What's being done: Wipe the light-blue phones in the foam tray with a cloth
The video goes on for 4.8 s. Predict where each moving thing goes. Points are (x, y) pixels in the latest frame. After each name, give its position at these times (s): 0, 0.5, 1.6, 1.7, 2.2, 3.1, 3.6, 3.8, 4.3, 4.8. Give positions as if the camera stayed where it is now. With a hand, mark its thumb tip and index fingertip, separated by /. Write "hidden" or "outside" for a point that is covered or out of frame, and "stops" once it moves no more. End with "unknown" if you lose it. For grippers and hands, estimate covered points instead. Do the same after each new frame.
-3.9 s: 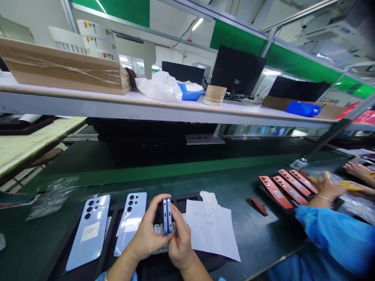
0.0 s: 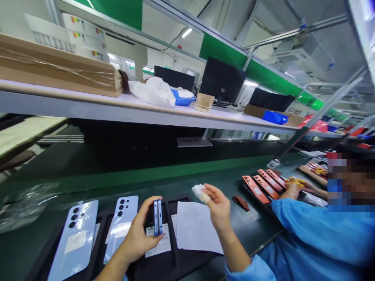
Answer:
light-blue phone: (156, 218) (157, 224) (156, 217) (157, 220) (156, 221) (161, 224) (154, 228) (159, 221) (154, 222) (153, 220)
light-blue phone: (160, 217) (161, 225) (161, 214) (161, 220) (159, 221) (165, 224) (181, 221) (193, 203) (182, 217) (183, 215)
small white wiping cloth: (200, 193) (157, 208) (155, 221) (159, 204) (179, 190) (226, 210) stops
left hand: (159, 230)/(157, 200) (162, 231)/(160, 200) (163, 234)/(160, 200) (164, 233)/(159, 198) (164, 232)/(160, 200) (167, 241)/(163, 205) (157, 233)/(160, 208) (165, 242)/(178, 230) (141, 246)/(167, 235) (181, 244)/(189, 225)
right hand: (202, 195)/(205, 187) (163, 212)/(156, 205) (162, 219)/(156, 214) (162, 212)/(158, 207) (183, 188)/(181, 183) (170, 220)/(171, 200) (186, 215)/(182, 212) (197, 221)/(195, 206) (194, 246)/(179, 224) (194, 210)/(188, 202)

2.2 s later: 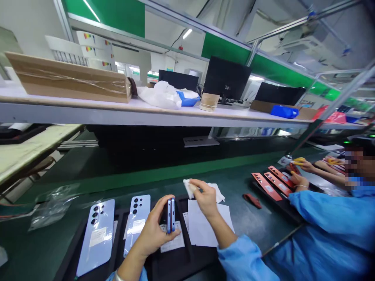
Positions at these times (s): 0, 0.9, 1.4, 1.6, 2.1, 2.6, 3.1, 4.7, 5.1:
light-blue phone: (173, 215) (178, 219) (194, 216) (204, 200) (193, 213) stops
small white wiping cloth: (190, 187) (238, 209) stops
clear protective film: hidden hidden hidden hidden (193, 213) (194, 212) (194, 210) hidden (155, 191)
left hand: (178, 226)/(172, 196) (182, 234)/(176, 201) (172, 226)/(173, 203) (180, 236)/(191, 225) (156, 239)/(180, 230) (194, 239)/(201, 221) (191, 239)/(201, 219) unknown
right hand: (194, 185)/(192, 181) (183, 215)/(183, 197) (199, 210)/(194, 208) (209, 217)/(207, 202) (207, 242)/(191, 220) (205, 207)/(199, 200) (197, 189)/(194, 183) (201, 204)/(197, 201) (193, 211)/(188, 202)

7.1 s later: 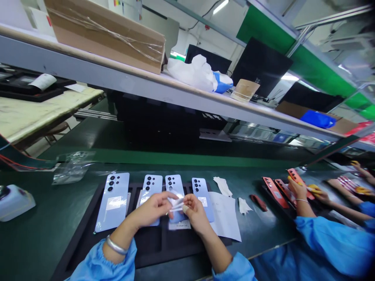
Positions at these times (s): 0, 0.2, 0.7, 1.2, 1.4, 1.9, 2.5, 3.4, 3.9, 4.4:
clear protective film: (175, 201) (174, 207) (171, 189) (156, 179) (135, 168) (136, 175) stops
clear protective film: (178, 205) (183, 196) (193, 155) (164, 173) (138, 168) (139, 175) stops
left hand: (173, 205)/(178, 198) (174, 218)/(185, 210) (171, 191)/(177, 191) (153, 180)/(157, 175) (131, 171)/(140, 167) (131, 172)/(140, 169) (133, 174)/(140, 170) (132, 174)/(139, 171) stops
right hand: (182, 207)/(184, 203) (187, 195)/(191, 191) (195, 177)/(193, 175) (172, 184)/(171, 175) (157, 204)/(157, 198) (145, 223)/(142, 223) (141, 228)/(139, 224) (142, 228)/(139, 226) (147, 229)/(137, 229) (146, 216)/(146, 214)

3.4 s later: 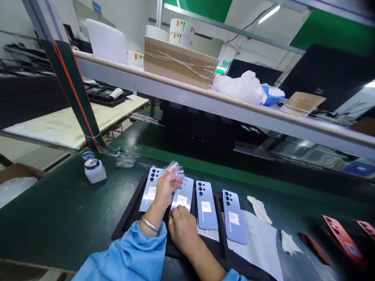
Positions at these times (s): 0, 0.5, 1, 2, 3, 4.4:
clear protective film: (175, 173) (175, 172) (174, 172) hidden (112, 197) (143, 189)
clear protective film: (182, 198) (182, 198) (180, 201) (217, 180) (116, 184) (143, 189)
clear protective film: (151, 190) (151, 190) (151, 190) (151, 190) (151, 190) (181, 171)
left hand: (174, 169)/(177, 169) (175, 170)/(178, 169) (173, 170)/(176, 170) (181, 210)/(180, 217) (117, 194)/(119, 190) (146, 195)/(148, 190)
right hand: (174, 221)/(171, 219) (179, 224)/(170, 220) (179, 211)/(179, 209) (230, 173)/(235, 174) (134, 221)/(136, 215) (176, 192)/(174, 192)

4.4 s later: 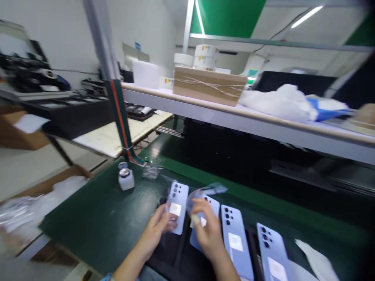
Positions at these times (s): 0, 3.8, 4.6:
left hand: (170, 212)/(172, 206) (113, 222)/(122, 213) (161, 162)/(161, 160)
right hand: (201, 216)/(199, 216) (180, 224)/(176, 220) (179, 227)/(174, 221)

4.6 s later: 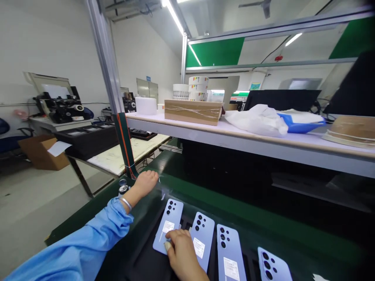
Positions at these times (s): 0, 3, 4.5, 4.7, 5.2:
small white wiping cloth: hidden outside (265, 264) (284, 280) (263, 258)
left hand: (156, 178)/(156, 177) outside outside outside outside
right hand: (169, 246)/(165, 240) outside (270, 263)/(258, 254) (289, 280)/(275, 268) (277, 260)/(261, 244)

